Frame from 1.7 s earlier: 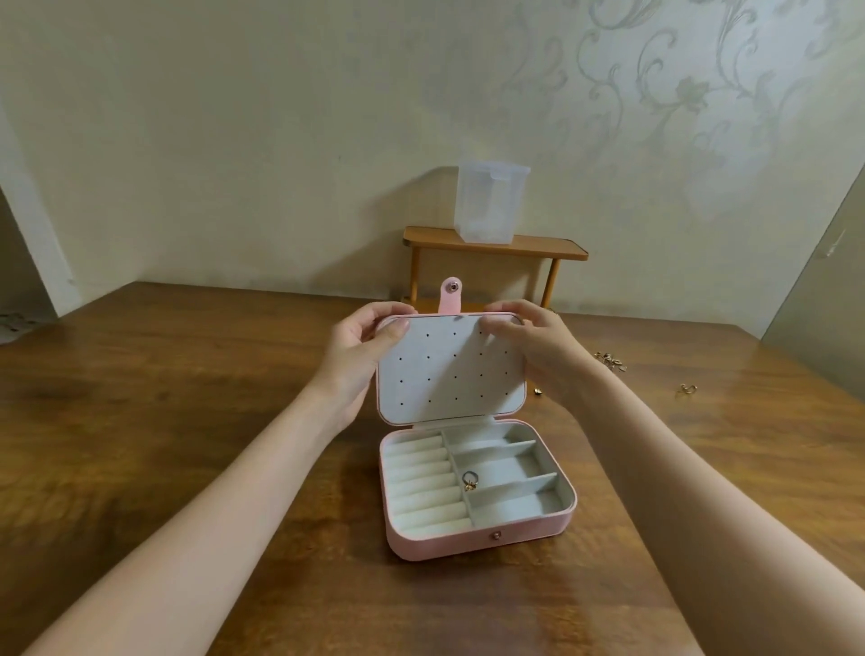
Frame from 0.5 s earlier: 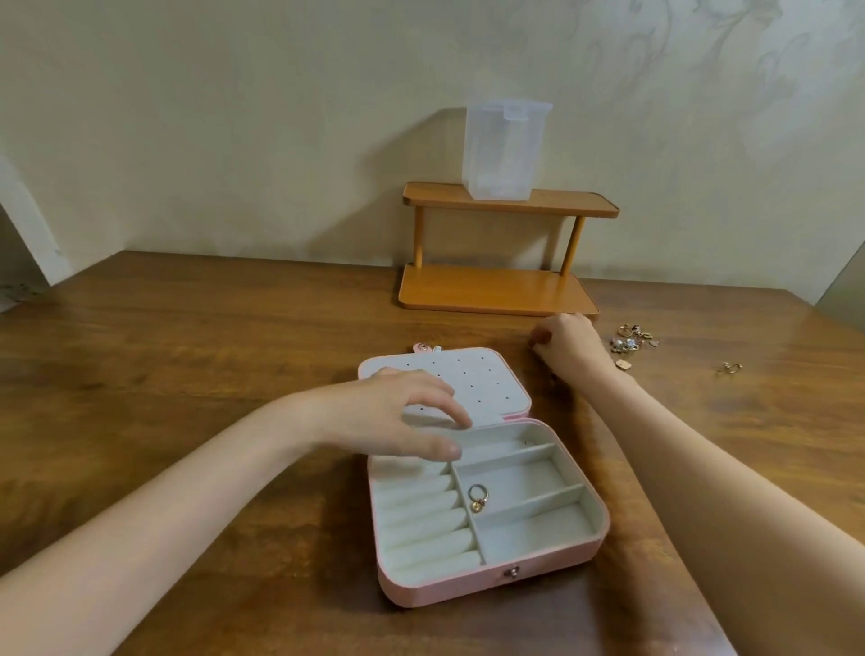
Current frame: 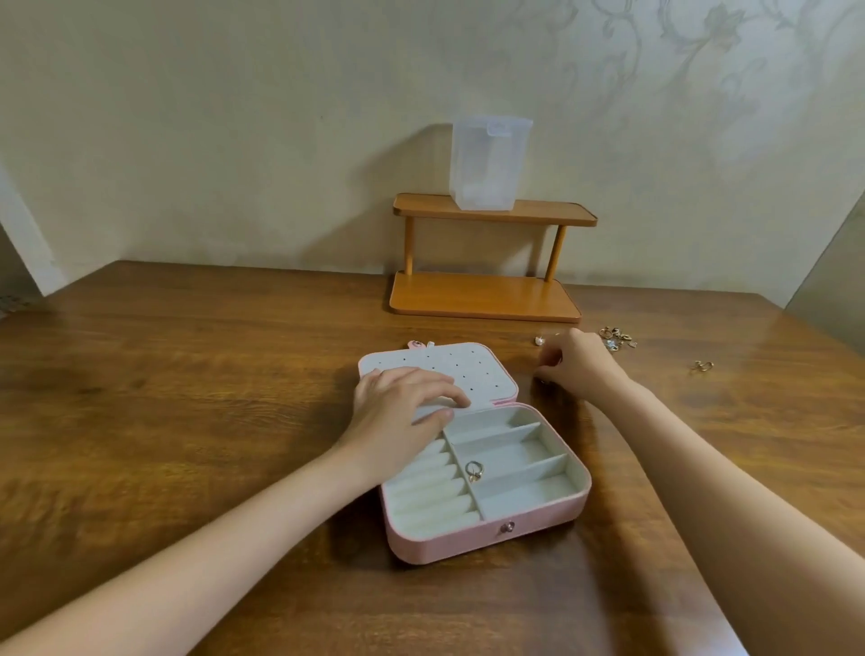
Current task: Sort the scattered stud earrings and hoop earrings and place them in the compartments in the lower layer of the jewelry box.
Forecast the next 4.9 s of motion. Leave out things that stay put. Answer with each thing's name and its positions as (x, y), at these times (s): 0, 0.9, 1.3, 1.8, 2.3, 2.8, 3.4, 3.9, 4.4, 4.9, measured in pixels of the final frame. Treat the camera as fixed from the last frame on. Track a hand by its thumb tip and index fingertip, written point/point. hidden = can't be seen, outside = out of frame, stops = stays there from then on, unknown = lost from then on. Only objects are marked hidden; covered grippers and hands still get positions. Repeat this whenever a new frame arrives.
pink jewelry box: (468, 453) (470, 438) (460, 444) (472, 440) stops
round black and gold stud earring: hidden hidden hidden (540, 380) (540, 380) (551, 366) (562, 352) (424, 420) (430, 432) (435, 443)
left hand: (457, 397)/(472, 395) (434, 431)/(427, 377) (435, 433)/(430, 383) (433, 433)/(431, 389) (425, 405)/(429, 383) (428, 382)/(445, 389) (428, 384)/(445, 389) (424, 428)/(440, 388) (435, 404)/(445, 393) (432, 411)/(445, 400)
right hand: (537, 368)/(539, 367) (415, 421)/(406, 416) (408, 423)/(408, 420) (410, 411)/(404, 407) (504, 339)/(481, 342) (546, 364)/(531, 364) (583, 350)/(564, 347) (427, 412)/(428, 409) (415, 421)/(422, 418) (436, 437)/(422, 433)

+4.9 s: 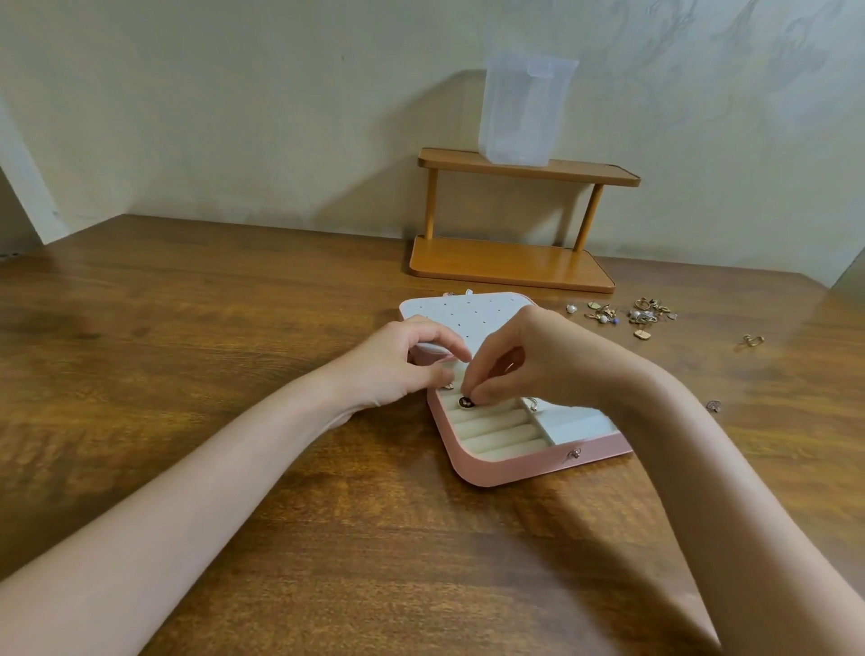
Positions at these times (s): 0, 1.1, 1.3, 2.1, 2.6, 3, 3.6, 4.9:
round black and gold stud earring: (466, 402) (451, 396) stops
pearl hoop earring: (570, 310) (570, 310) (570, 310) (569, 309) (568, 323) (552, 396) (573, 389) (573, 389)
hoop earring with gold bead: (532, 406) (532, 406) (532, 406) (532, 406) (532, 406) (532, 406) (560, 394) (564, 386)
small black square stud earring: (622, 359) (622, 359) (622, 359) (622, 359) (622, 359) hidden hidden (613, 319)
left hand: (462, 370)/(477, 357) (463, 366)/(476, 353) (462, 368)/(475, 358) (454, 344)/(476, 357) (452, 344)/(474, 360) (453, 347)/(477, 359) (453, 347)/(478, 359) (478, 337)/(497, 355)
right hand: (468, 395)/(452, 390) (452, 396)/(440, 386) (445, 397)/(435, 387) (569, 309)/(547, 305) (571, 307)/(566, 308) (541, 373)/(536, 373) (556, 388)/(542, 386) (616, 322)/(610, 319)

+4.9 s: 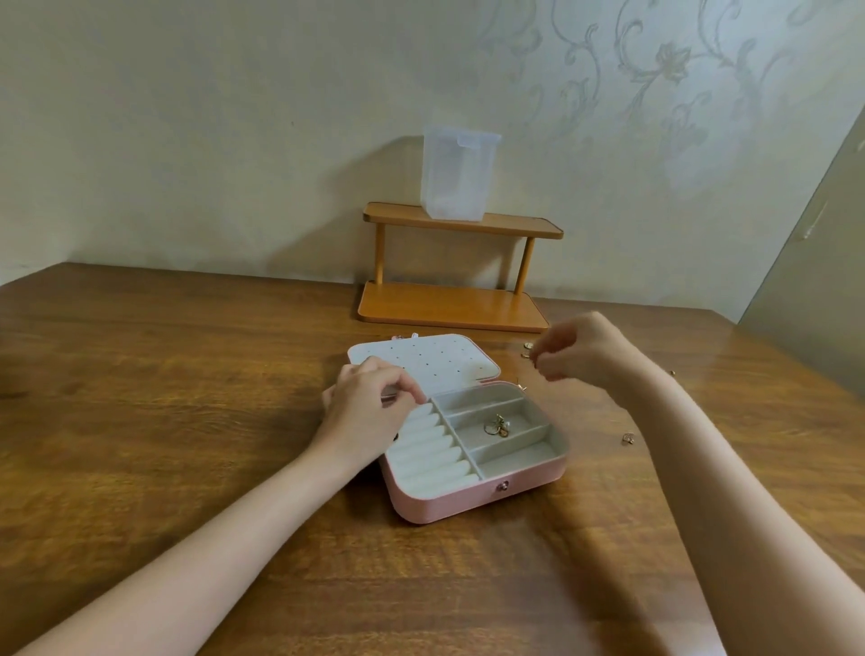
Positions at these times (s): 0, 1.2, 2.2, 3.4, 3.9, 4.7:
small black square stud earring: (535, 363) (397, 458) stops
red square stud earring: (520, 385) hidden (454, 361) (410, 439) (419, 447) (412, 409)
left hand: (413, 383)/(428, 401) (412, 430)/(413, 418) (409, 428)/(416, 413) (410, 442)/(422, 419) (410, 443)/(422, 420) (410, 439)/(417, 380)
right hand: (538, 364)/(533, 362) (402, 444)/(382, 442) (456, 360)/(447, 360) (415, 435)/(405, 435) (419, 445)/(402, 445) (412, 407)/(403, 405)

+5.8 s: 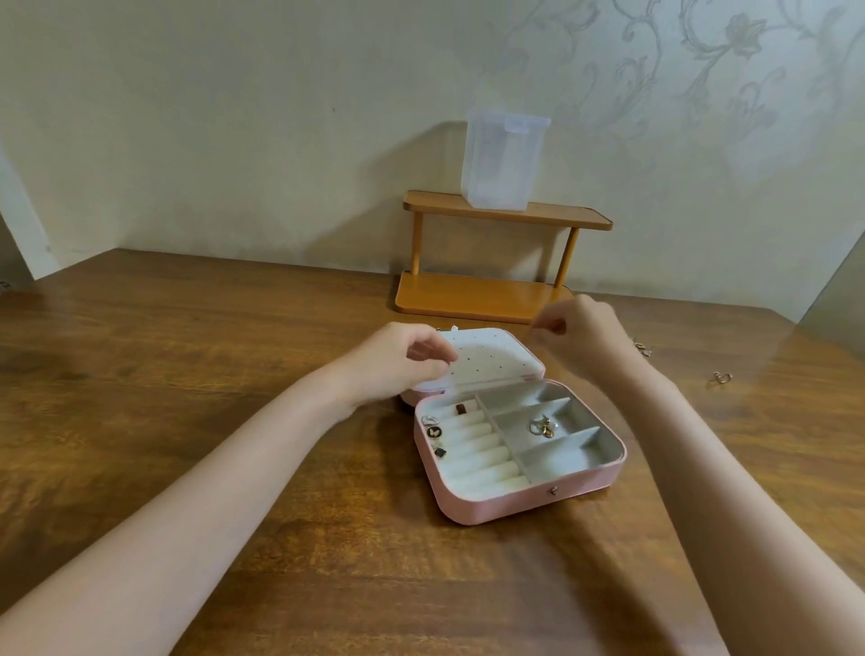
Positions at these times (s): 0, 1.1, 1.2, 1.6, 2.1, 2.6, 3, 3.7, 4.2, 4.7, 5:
large black square stud earring: hidden (549, 341) (503, 348) (466, 355) (451, 349) (459, 353) (480, 376) (470, 399) (465, 464) (450, 469) (449, 468)
hoop earring with blue bead: hidden (553, 363) (504, 372) (469, 373) (461, 430) (485, 399) (536, 412) (546, 422) stops
left hand: (453, 363)/(466, 356) (454, 368)/(469, 370) (466, 355)/(478, 354) (465, 360)/(467, 354) (448, 351)/(451, 341) (459, 359)/(457, 350) (481, 384)/(481, 369) (472, 395)/(472, 380) (458, 443)/(448, 435) (455, 444)/(447, 440) (460, 448)/(449, 443)
right hand: (537, 327)/(526, 329) (552, 341)/(545, 343) (510, 348)/(501, 349) (470, 356)/(466, 359) (470, 365)/(467, 381) (490, 390)/(488, 396) (540, 409)/(528, 405) (474, 403)/(463, 397) (463, 458)/(449, 457) (443, 460)/(442, 460) (440, 458)/(448, 453)

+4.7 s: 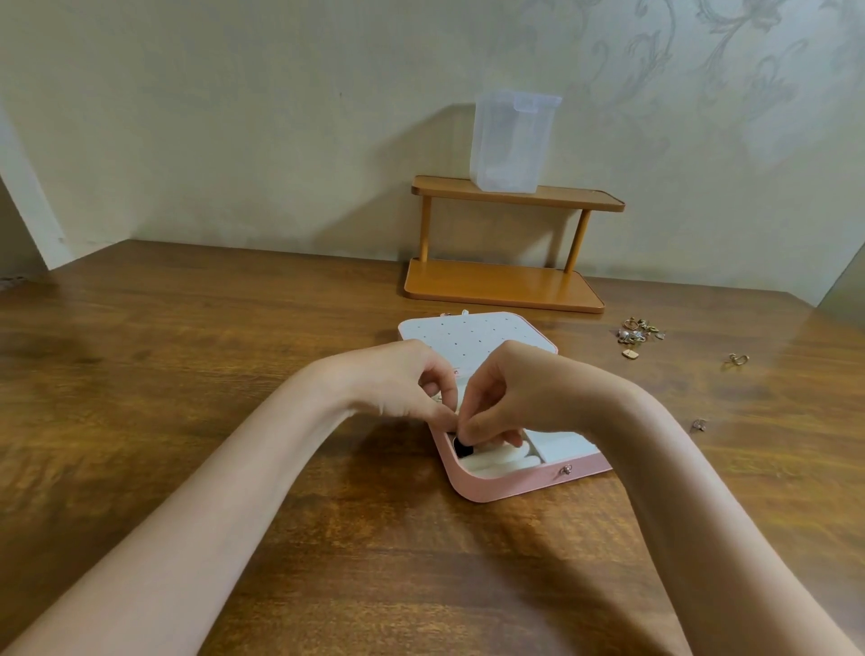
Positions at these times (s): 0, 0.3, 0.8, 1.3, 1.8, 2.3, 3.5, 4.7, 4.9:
small pale and gold stud earring: (622, 385) (622, 385) (622, 385) (614, 364) (526, 343) hidden (528, 336) (454, 396) (453, 395)
left hand: (467, 424)/(459, 420) (472, 428)/(461, 422) (498, 385)/(480, 386) (527, 353)/(521, 360) (525, 345)/(527, 332) (542, 370)/(566, 378) (527, 343)/(524, 345) (446, 395)/(438, 389) (446, 395)/(438, 391)
right hand: (455, 439)/(454, 439) (452, 437)/(460, 433) (587, 335)/(572, 342) (620, 350)/(606, 349) (531, 341)/(522, 346) (609, 351)/(596, 352) (542, 319)/(530, 325) (447, 392)/(441, 389) (446, 391)/(439, 389)

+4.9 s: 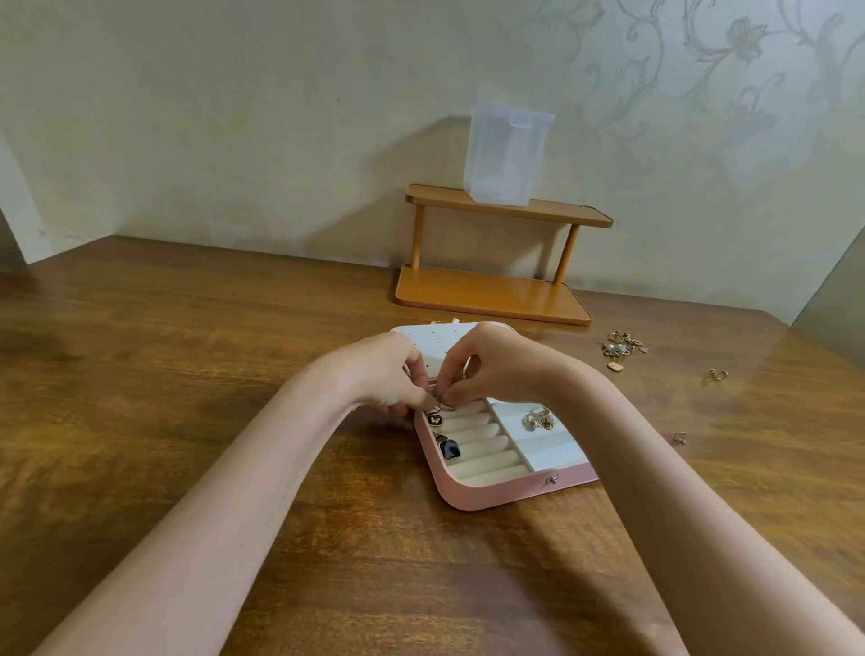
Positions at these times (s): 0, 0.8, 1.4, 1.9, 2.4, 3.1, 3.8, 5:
round black and gold stud earring: hidden (597, 391) (479, 348) (467, 401) (454, 418) stops
tiny stud earring: hidden hidden hidden hidden hidden (543, 369) (528, 345) (471, 455)
left hand: (436, 403)/(428, 399) (449, 372)/(450, 376) (477, 342)/(476, 349) (450, 385)/(444, 385) (442, 405)/(432, 398) (501, 375)/(497, 378) (529, 355)/(533, 354) (465, 378)/(449, 384)
right hand: (436, 399)/(430, 397) (595, 391)/(597, 384) (483, 352)/(475, 348) (470, 396)/(460, 396) (449, 409)/(444, 405) (551, 364)/(538, 366) (526, 337)/(524, 326) (469, 449)/(460, 448)

